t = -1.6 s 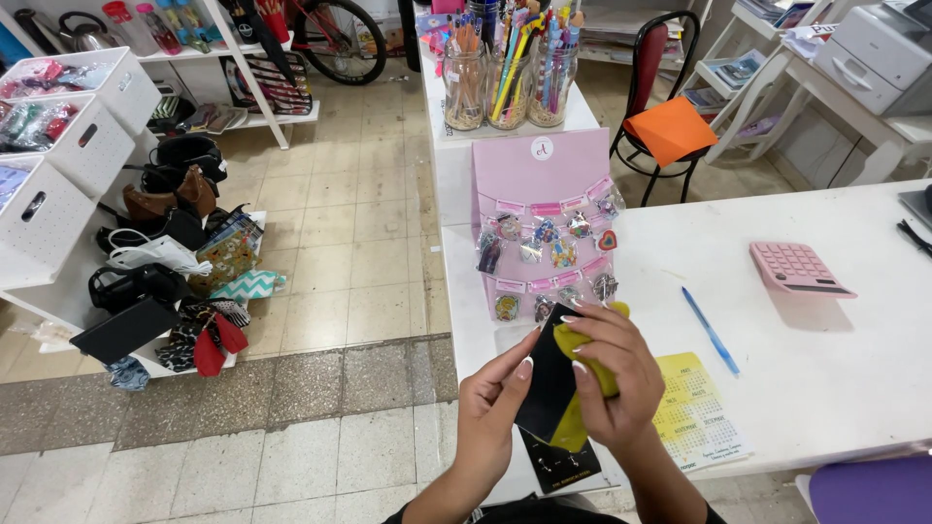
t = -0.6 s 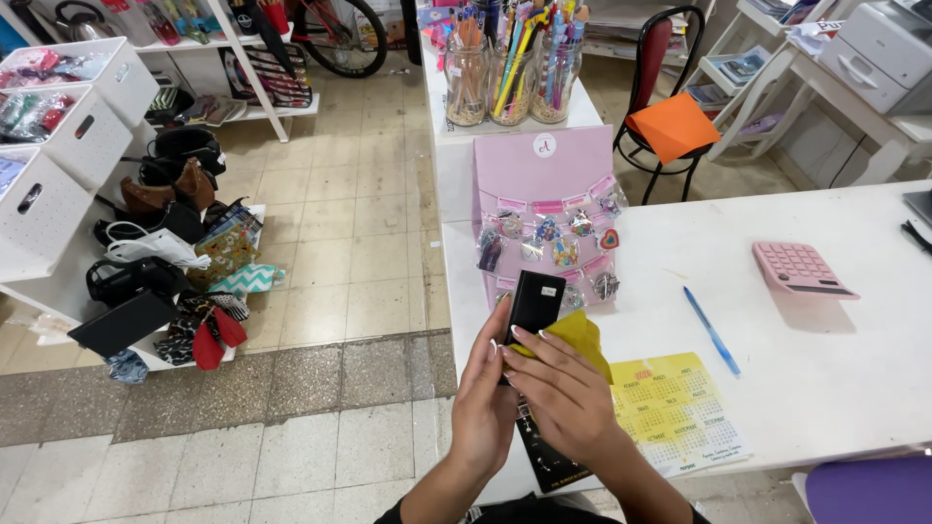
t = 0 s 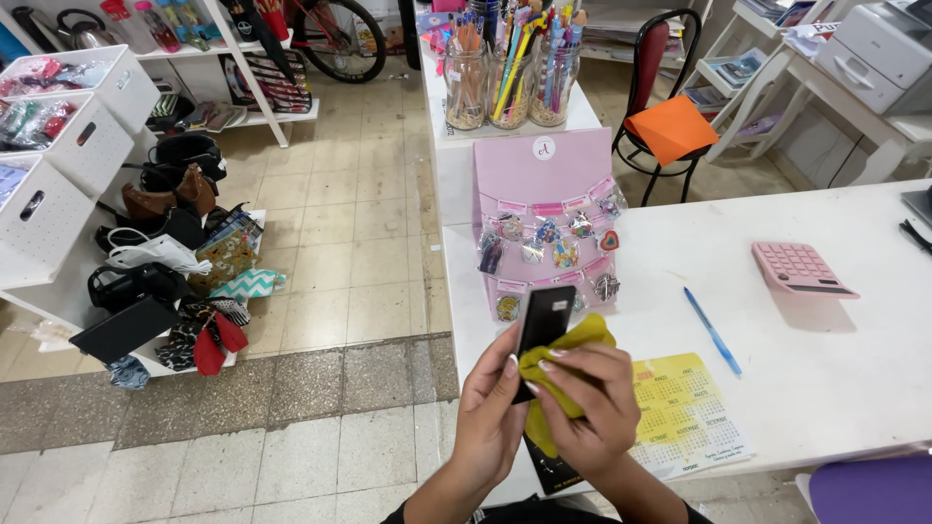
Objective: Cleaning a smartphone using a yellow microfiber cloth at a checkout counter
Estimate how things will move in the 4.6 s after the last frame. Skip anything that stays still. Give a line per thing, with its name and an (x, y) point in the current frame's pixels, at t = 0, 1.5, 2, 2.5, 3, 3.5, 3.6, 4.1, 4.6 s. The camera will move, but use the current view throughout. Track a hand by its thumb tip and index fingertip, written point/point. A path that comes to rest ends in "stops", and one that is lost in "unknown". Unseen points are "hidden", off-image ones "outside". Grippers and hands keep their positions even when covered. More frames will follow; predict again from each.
black rectangular phone-like case with clear face: (540, 344) (548, 355) (559, 360) (586, 379) (612, 393) (597, 402) (596, 402) (518, 372) (505, 378)
yellow microfiber cloth: (561, 373) (548, 406) (572, 395) (596, 408) (608, 440) (613, 440) (614, 443) (571, 424) (546, 446)
left hand: (515, 366)/(521, 324) (528, 386)/(543, 338) (541, 395)/(556, 341) (561, 408)/(592, 366) (586, 427)/(606, 382) (591, 443)/(582, 369) (588, 441)/(580, 370) (515, 413)/(460, 319) (473, 343)/(522, 315)
right hand: (538, 380)/(548, 366) (559, 389)/(562, 380) (571, 403)/(586, 378) (621, 408)/(628, 361) (688, 378)/(653, 385) (685, 403)/(659, 402) (688, 410)/(664, 408) (556, 396)/(567, 369) (521, 422)/(504, 408)

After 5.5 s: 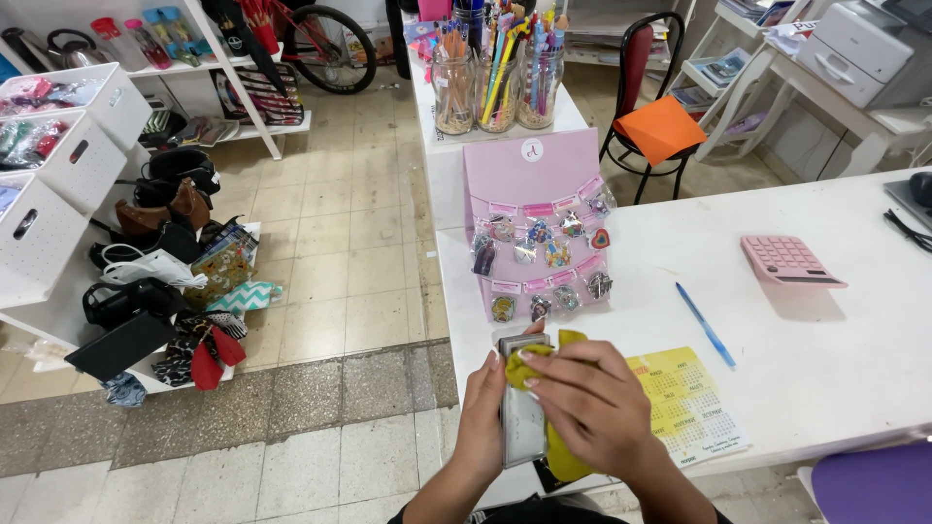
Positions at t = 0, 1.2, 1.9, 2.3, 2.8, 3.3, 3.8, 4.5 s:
black rectangular phone-like case with clear face: (521, 402) (531, 403) (532, 349) (541, 387) (537, 398) (549, 410) (520, 379) (529, 389)
yellow microfiber cloth: (553, 408) (563, 412) (565, 408) (581, 414) (551, 419) (576, 415) (539, 429) (545, 423)
left hand: (500, 355)/(536, 331) (513, 360)/(550, 338) (502, 312)/(553, 316) (517, 340)/(551, 350) (531, 348)/(552, 313) (558, 417)/(594, 329) (504, 364)/(526, 293) (520, 376)/(547, 303)
right hand: (533, 391)/(527, 381) (549, 375)/(553, 370) (540, 386)/(536, 386) (564, 363)/(567, 357) (545, 413)/(544, 406) (598, 382)/(616, 378) (531, 404)/(522, 394) (539, 397)/(537, 387)

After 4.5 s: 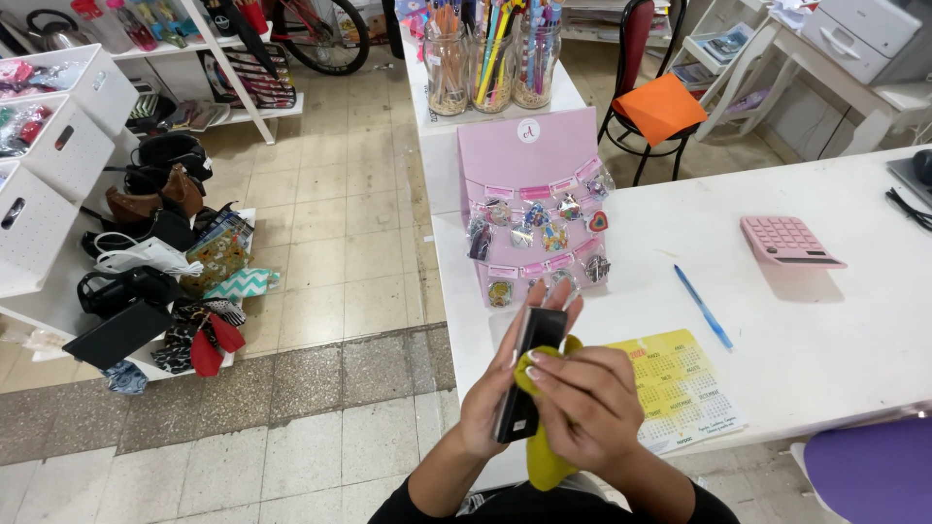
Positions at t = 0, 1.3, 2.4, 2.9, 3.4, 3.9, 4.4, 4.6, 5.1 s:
black rectangular phone-like case with clear face: (526, 374) (519, 380) (530, 393) (541, 397) (534, 396) (525, 377) (557, 394) (572, 396) (517, 389)
yellow microfiber cloth: (542, 408) (527, 420) (544, 391) (544, 415) (552, 408) (557, 380) (578, 417) (588, 419) (544, 423)
left hand: (516, 361)/(544, 287) (504, 370)/(524, 291) (511, 380)/(554, 301) (516, 376)/(584, 318) (531, 376)/(563, 302) (507, 353)/(546, 292) (549, 400)/(565, 319) (569, 409)/(584, 332) (502, 394)/(490, 308)
right hand: (536, 382)/(534, 373) (532, 414)/(524, 415) (555, 395)/(544, 385) (552, 417)/(543, 407) (556, 401)/(550, 371) (526, 441)/(502, 428) (600, 382)/(604, 354) (616, 354)/(622, 329) (540, 403)/(538, 379)

